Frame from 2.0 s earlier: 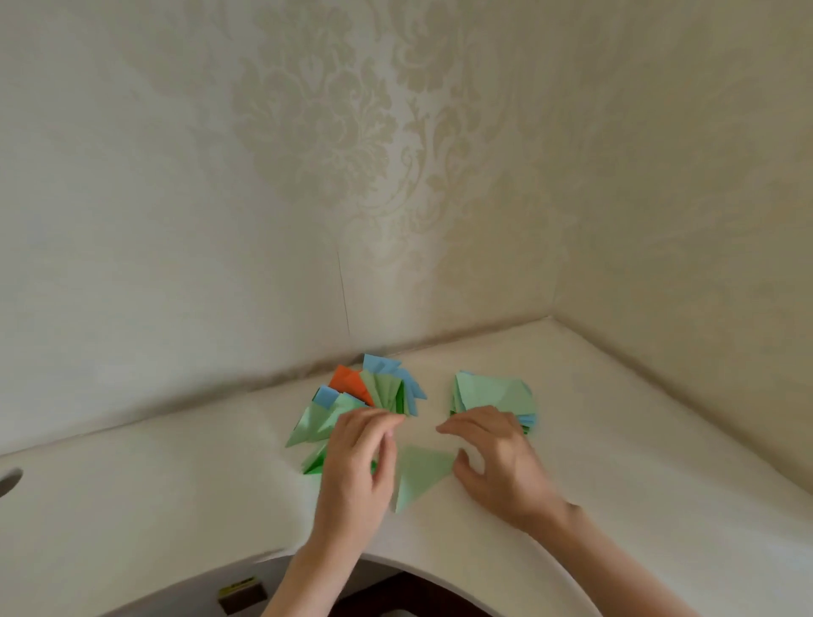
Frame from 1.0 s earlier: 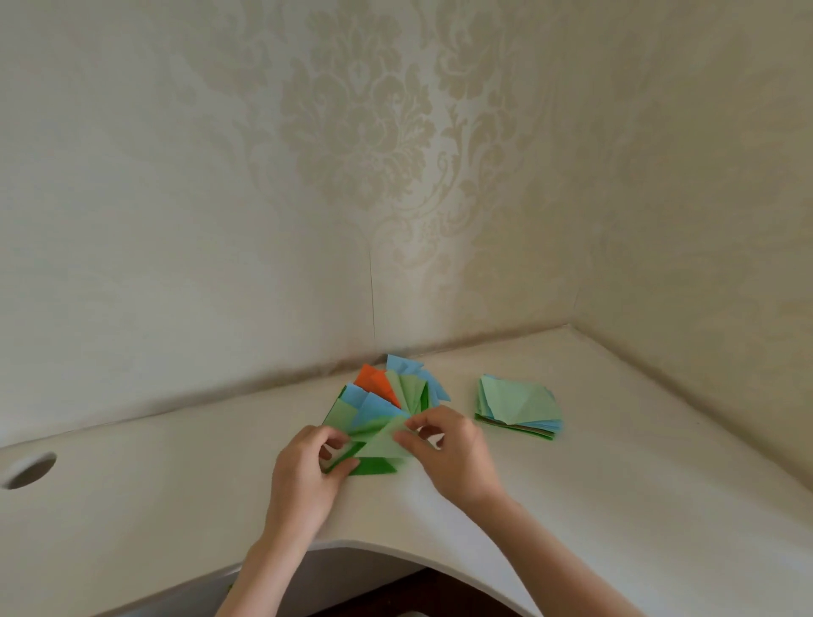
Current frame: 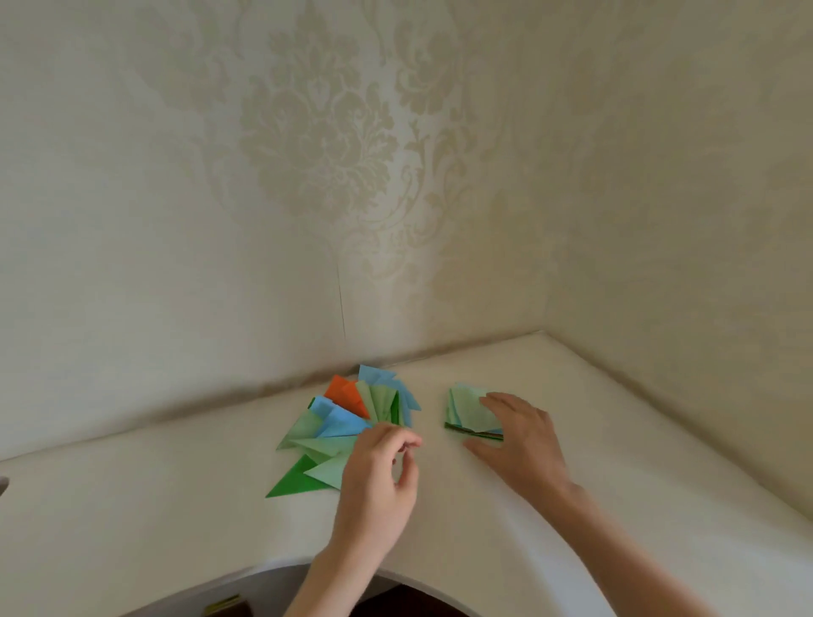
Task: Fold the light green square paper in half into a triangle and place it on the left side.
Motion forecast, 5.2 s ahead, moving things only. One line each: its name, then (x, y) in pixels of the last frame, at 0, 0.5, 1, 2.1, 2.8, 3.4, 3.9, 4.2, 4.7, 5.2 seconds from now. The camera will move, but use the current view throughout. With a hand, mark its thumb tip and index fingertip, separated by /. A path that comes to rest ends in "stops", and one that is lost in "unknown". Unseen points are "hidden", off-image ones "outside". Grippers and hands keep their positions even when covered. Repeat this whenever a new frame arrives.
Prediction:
light green paper sheet: (473, 407) (488, 398) (497, 464) (492, 471) (495, 473) (497, 478) (507, 484) (487, 491) (456, 478) (455, 476)
left hand: (407, 454)/(420, 444) (431, 462)/(448, 450) (484, 495)/(485, 490) (474, 500)/(485, 482) (488, 484)/(464, 484) (466, 472)/(451, 471) (500, 500)/(498, 493) (506, 532)/(471, 496) (431, 494)/(423, 492) (432, 474)/(430, 463)
right hand: (467, 437)/(481, 398) (478, 429)/(479, 425) (488, 505)/(486, 508) (498, 484)/(504, 496) (492, 498)/(504, 507) (498, 514)/(510, 493) (530, 490)/(519, 475) (530, 506)/(496, 476) (474, 488)/(479, 486) (463, 479)/(485, 469)

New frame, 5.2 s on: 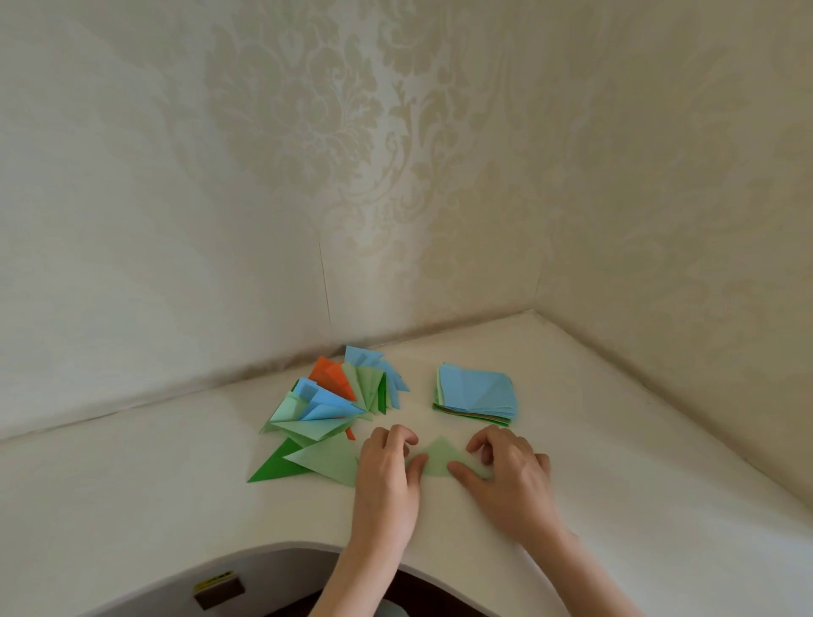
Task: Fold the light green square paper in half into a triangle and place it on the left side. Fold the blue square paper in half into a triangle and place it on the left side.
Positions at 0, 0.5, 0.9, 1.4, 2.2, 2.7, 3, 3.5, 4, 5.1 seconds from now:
light green paper sheet: (441, 459) (444, 462) (450, 460) (397, 396) (408, 371) stops
blue paper sheet: (478, 391) (478, 391) (478, 391) (478, 391) (475, 378) (477, 384) (500, 388) (486, 435) (491, 433) (477, 441)
left hand: (419, 455)/(416, 445) (406, 444)/(412, 444) (440, 445)/(425, 419) (372, 385)/(375, 372) (402, 380)/(411, 365) (427, 447)/(440, 439) (426, 448)/(439, 437) (442, 468)/(450, 445) (467, 458)/(457, 449) (442, 459)/(458, 446)
right hand: (450, 460)/(472, 450) (474, 471)/(477, 461) (471, 468)/(474, 462) (467, 414)/(468, 393) (461, 405)/(454, 409) (466, 414)/(465, 409) (489, 399)/(486, 394) (469, 467)/(462, 467) (467, 462)/(477, 444) (483, 457)/(484, 461)

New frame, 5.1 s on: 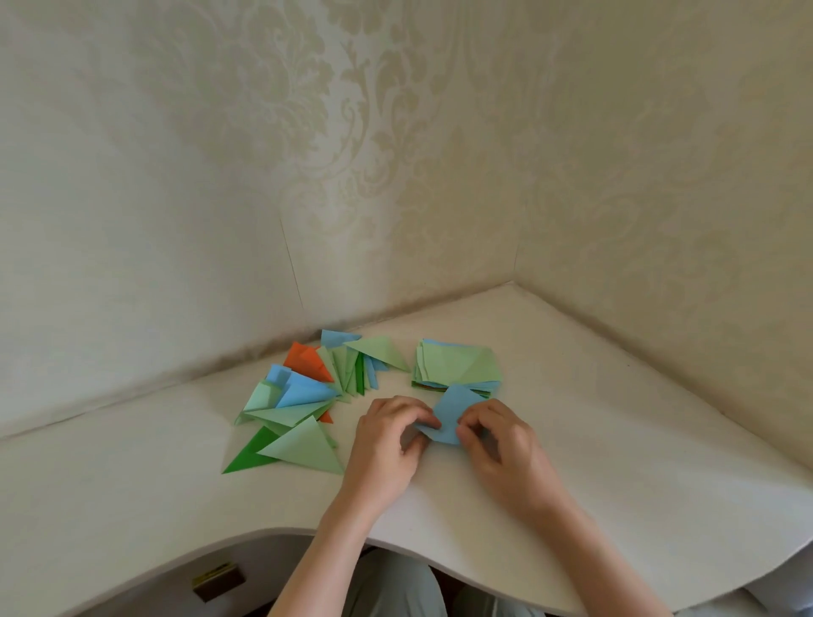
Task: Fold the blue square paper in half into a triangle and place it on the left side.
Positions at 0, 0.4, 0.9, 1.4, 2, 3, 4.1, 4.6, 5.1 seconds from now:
blue paper sheet: (452, 415) (448, 417) (445, 417) (454, 421) (445, 428) (419, 426) (428, 429) (398, 405) (367, 345)
left hand: (422, 436)/(437, 422) (436, 432)/(439, 425) (446, 427)/(431, 407) (422, 426)/(433, 423) (454, 432)/(431, 435) (417, 423)/(408, 412) (414, 423)/(404, 398) (373, 397)/(384, 381) (345, 337)/(353, 326)
right hand: (462, 431)/(464, 435) (451, 439)/(465, 444) (454, 439)/(468, 442) (472, 441)/(463, 415) (470, 428)/(452, 410) (427, 422)/(445, 428) (442, 428)/(450, 424) (449, 396)/(447, 382) (426, 398)/(432, 391)

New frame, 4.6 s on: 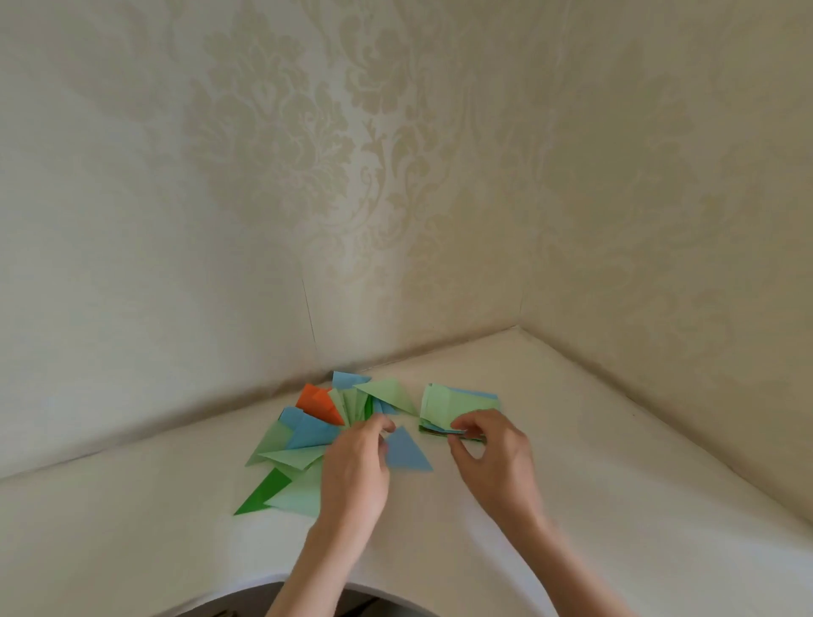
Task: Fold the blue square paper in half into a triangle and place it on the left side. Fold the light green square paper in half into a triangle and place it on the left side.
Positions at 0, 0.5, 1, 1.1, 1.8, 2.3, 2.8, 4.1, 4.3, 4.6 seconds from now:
blue paper sheet: (405, 453) (378, 393) (391, 399) (377, 404) stops
light green paper sheet: (455, 406) (458, 408) (456, 408) (453, 407) (458, 410) (466, 455) (471, 456) (460, 472) stops
left hand: (381, 440)/(392, 424) (356, 379)/(363, 368) (375, 406)/(385, 384) (395, 413)/(403, 393) (409, 466)/(424, 449) (410, 466)/(424, 447) (447, 476)/(446, 470) (429, 489)/(452, 484) (434, 484)/(452, 486) (444, 478)/(448, 468)
right hand: (454, 441)/(453, 428) (432, 442)/(439, 436) (432, 445)/(434, 446) (429, 439)/(431, 442) (452, 421)/(447, 423) (460, 488)/(461, 488) (461, 490)/(465, 492) (466, 495)/(467, 493) (471, 496)/(476, 500) (469, 494)/(478, 501)

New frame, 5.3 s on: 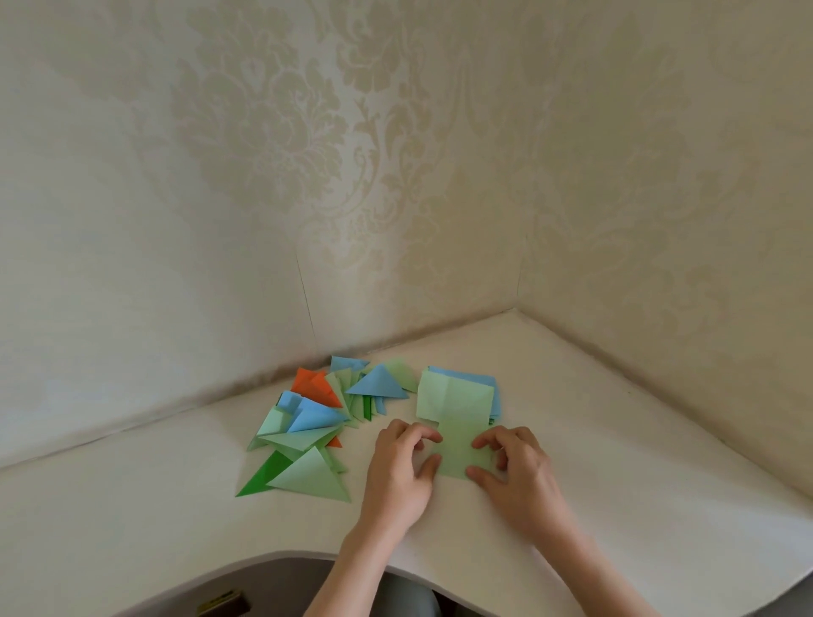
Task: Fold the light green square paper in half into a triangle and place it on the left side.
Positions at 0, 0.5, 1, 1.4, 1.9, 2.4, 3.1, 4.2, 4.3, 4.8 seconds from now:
light green paper sheet: (462, 449) (457, 466) (445, 484) (433, 491) (432, 482) (434, 484) (432, 493) (367, 385) (376, 385) (389, 391)
light green paper sheet: (455, 398) (455, 398) (459, 439) (452, 454) (426, 436) (426, 436) (426, 436) (408, 437) (411, 436) (438, 448)
left hand: (436, 454)/(441, 440) (413, 456)/(441, 461) (451, 500)/(440, 491) (422, 498)/(413, 504) (426, 495)/(409, 507) (441, 480)/(425, 473) (397, 481)/(412, 478) (349, 370)/(349, 361) (360, 370)/(357, 363) (377, 390)/(385, 382)
right hand: (469, 470)/(475, 446) (502, 465)/(477, 445) (465, 500)/(459, 490) (449, 496)/(454, 499) (428, 501)/(440, 467) (442, 491)/(467, 503) (463, 500)/(472, 498) (392, 464)/(407, 437) (399, 461)/(414, 446) (439, 479)/(447, 476)

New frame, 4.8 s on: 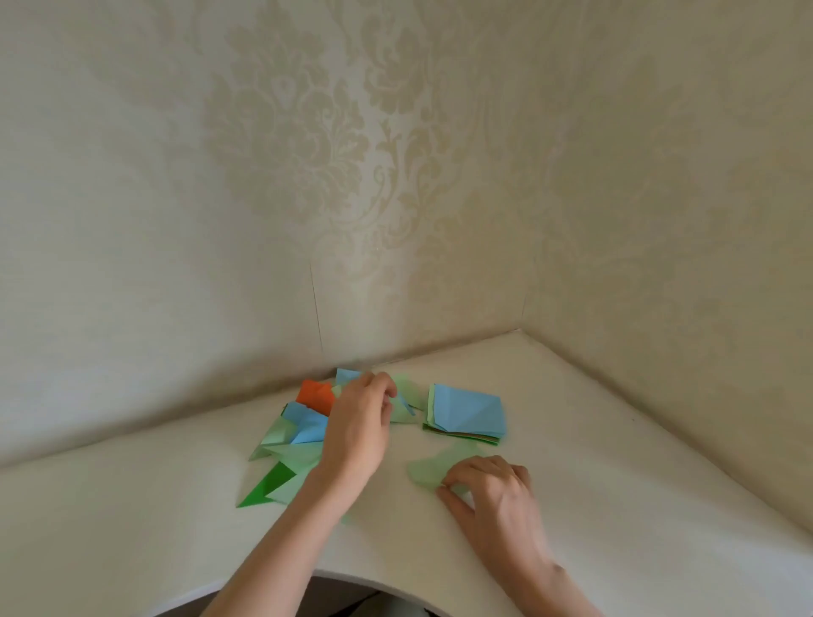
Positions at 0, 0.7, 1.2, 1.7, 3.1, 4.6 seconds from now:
light green paper sheet: (443, 467) (464, 468) (459, 476) (449, 481) (459, 476) (448, 482)
left hand: (384, 405)/(392, 397) (447, 481)/(448, 477) (435, 481)/(440, 473) (412, 500)/(442, 472) (455, 478)/(448, 463) (435, 494)/(428, 493)
right hand: (443, 499)/(451, 497) (452, 486)/(457, 494) (451, 497)/(462, 480) (454, 484)/(459, 487) (470, 494)/(477, 471) (468, 483)/(469, 484)

